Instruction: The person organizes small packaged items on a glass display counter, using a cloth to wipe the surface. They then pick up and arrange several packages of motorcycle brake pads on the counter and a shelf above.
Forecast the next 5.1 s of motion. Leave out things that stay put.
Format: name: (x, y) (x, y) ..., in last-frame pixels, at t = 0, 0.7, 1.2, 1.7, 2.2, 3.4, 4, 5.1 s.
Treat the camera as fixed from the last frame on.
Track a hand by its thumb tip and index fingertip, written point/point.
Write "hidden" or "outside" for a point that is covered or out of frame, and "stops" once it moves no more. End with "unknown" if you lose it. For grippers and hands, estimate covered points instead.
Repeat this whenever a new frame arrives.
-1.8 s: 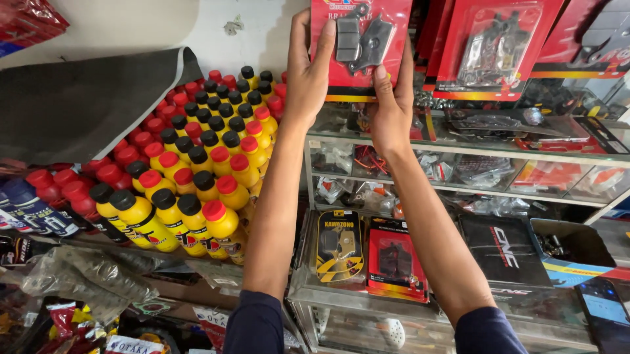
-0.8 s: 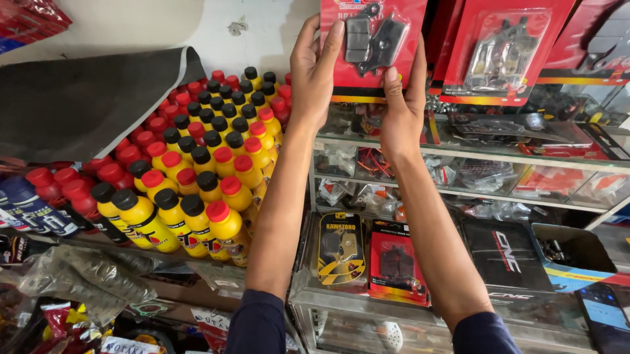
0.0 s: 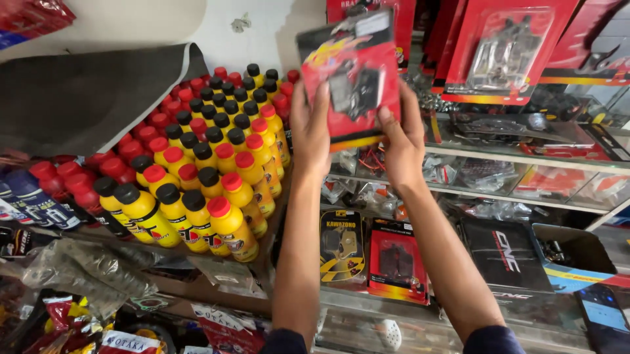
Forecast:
red GRS brake pad pack with flame logo: (350, 81) (347, 175) (339, 192) (334, 197) (335, 196) (349, 172) (347, 190) (342, 200)
second red GRS brake pad pack with flame logo: (379, 10) (369, 28) (374, 40) (374, 43) (373, 43) (390, 153) (377, 182) (376, 187)
left hand: (329, 87)/(326, 68) (318, 180)/(319, 160) (313, 196)/(314, 176) (308, 200)/(311, 187) (312, 199)/(311, 181) (320, 182)/(321, 164) (317, 195)/(321, 186) (312, 207)/(324, 196)
right hand: (391, 107)/(398, 79) (386, 69)/(375, 68) (385, 75)/(382, 71) (389, 75)/(383, 69) (390, 77)/(388, 78) (383, 209)/(380, 200) (420, 183)/(392, 163) (389, 78)/(397, 66)

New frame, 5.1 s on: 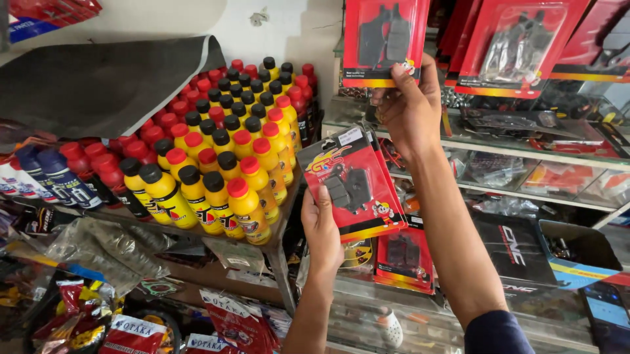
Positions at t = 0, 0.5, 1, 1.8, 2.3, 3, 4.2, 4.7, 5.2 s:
red GRS brake pad pack with flame logo: (350, 187) (347, 189) (345, 188) (342, 185) (345, 186) (348, 192) (384, 186) (431, 220) (447, 227)
red brake pad pack with black header: (384, 35) (387, 44) (386, 44) (389, 39) (395, 42) (390, 43) (425, 171) hidden hidden
left hand: (322, 192)/(333, 183) (319, 195)/(330, 185) (316, 194)/(326, 183) (316, 192)/(324, 180) (317, 193)/(325, 181) (321, 196)/(328, 184) (363, 178)/(352, 168) (419, 207)/(410, 198) (434, 221)/(427, 207)
right hand: (399, 69)/(406, 59) (404, 72)/(415, 65) (400, 76)/(408, 61) (405, 71)/(416, 55) (407, 72)/(417, 59) (402, 75)/(414, 60) (427, 217)/(418, 206) (455, 244)/(454, 233) (473, 245)/(459, 241)

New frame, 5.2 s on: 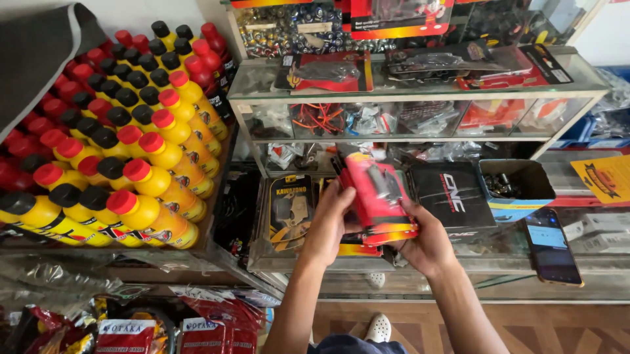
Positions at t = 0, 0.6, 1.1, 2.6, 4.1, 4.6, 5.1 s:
red GRS brake pad pack with flame logo: (376, 189) (375, 182) (358, 196) (449, 190) (441, 191) (440, 190) (453, 192)
dark grey wiping cloth: (396, 258) (396, 258) (396, 258) (396, 258) (396, 258) (460, 254) (504, 264)
left hand: (353, 190)/(353, 172) (370, 208)/(348, 178) (357, 226)/(332, 177) (444, 211)/(412, 173) (346, 221)/(349, 209) (421, 195)/(400, 185) (445, 200)/(417, 181)
right hand: (406, 201)/(394, 199) (392, 204)/(393, 188) (379, 210)/(379, 189) (464, 209)/(483, 191) (463, 259)/(460, 249) (478, 213)/(476, 217) (472, 220)/(484, 209)

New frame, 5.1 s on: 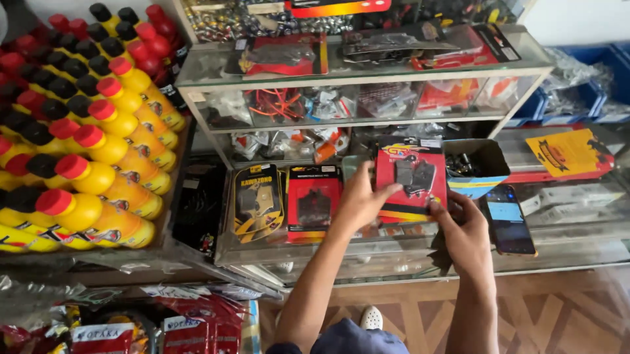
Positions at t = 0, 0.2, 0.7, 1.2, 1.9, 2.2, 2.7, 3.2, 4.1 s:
red GRS brake pad pack with flame logo: (411, 178) (409, 181) (387, 183) (331, 179) (341, 189) hidden hidden hidden hidden
second red GRS brake pad pack with flame logo: hidden hidden hidden hidden hidden (411, 186) (410, 183) (426, 177) (342, 199)
red brake pad pack with black header: hidden hidden (432, 188) (410, 188) (407, 186) (345, 202) (337, 201) (334, 202) hidden
second red brake pad pack with black header: hidden hidden hidden hidden hidden hidden hidden (382, 188) (406, 182)
dark grey wiping cloth: (440, 252) (447, 244) (443, 250) (446, 240) (431, 272) (390, 272) (443, 239) (438, 254) (430, 251)
left hand: (401, 187)/(377, 169) (390, 185)/(374, 176) (362, 172)/(360, 172) (307, 179)/(298, 159) (320, 186)/(320, 176) (329, 190)/(322, 177) (322, 197)/(313, 184) (313, 197)/(311, 185) (334, 199)/(317, 183)
right hand: (429, 205)/(441, 194) (446, 204)/(446, 192) (436, 205)/(449, 197) (429, 214)/(441, 211) (436, 220)/(443, 214) (388, 221)/(391, 216) (430, 206)/(448, 216) (469, 206)/(465, 210) (420, 206)/(440, 211)

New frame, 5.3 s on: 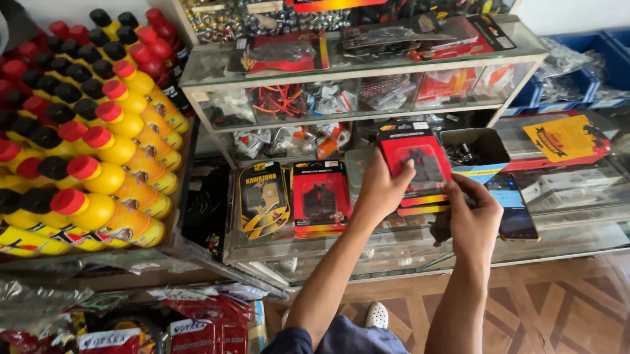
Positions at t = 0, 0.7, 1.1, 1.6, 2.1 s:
second red brake pad pack with black header: (417, 165) (407, 167) (400, 169) stops
dark grey wiping cloth: (442, 226) (473, 194) (409, 167) (417, 166) (417, 166)
left hand: (419, 163)/(398, 157) (398, 166)/(385, 159) (326, 209)/(319, 214) (305, 233)/(312, 227) (303, 219)/(308, 223)
right hand: (442, 185)/(447, 178) (453, 180)/(462, 169) (403, 186)/(402, 174) (334, 211)/(345, 217) (331, 218)/(351, 212)

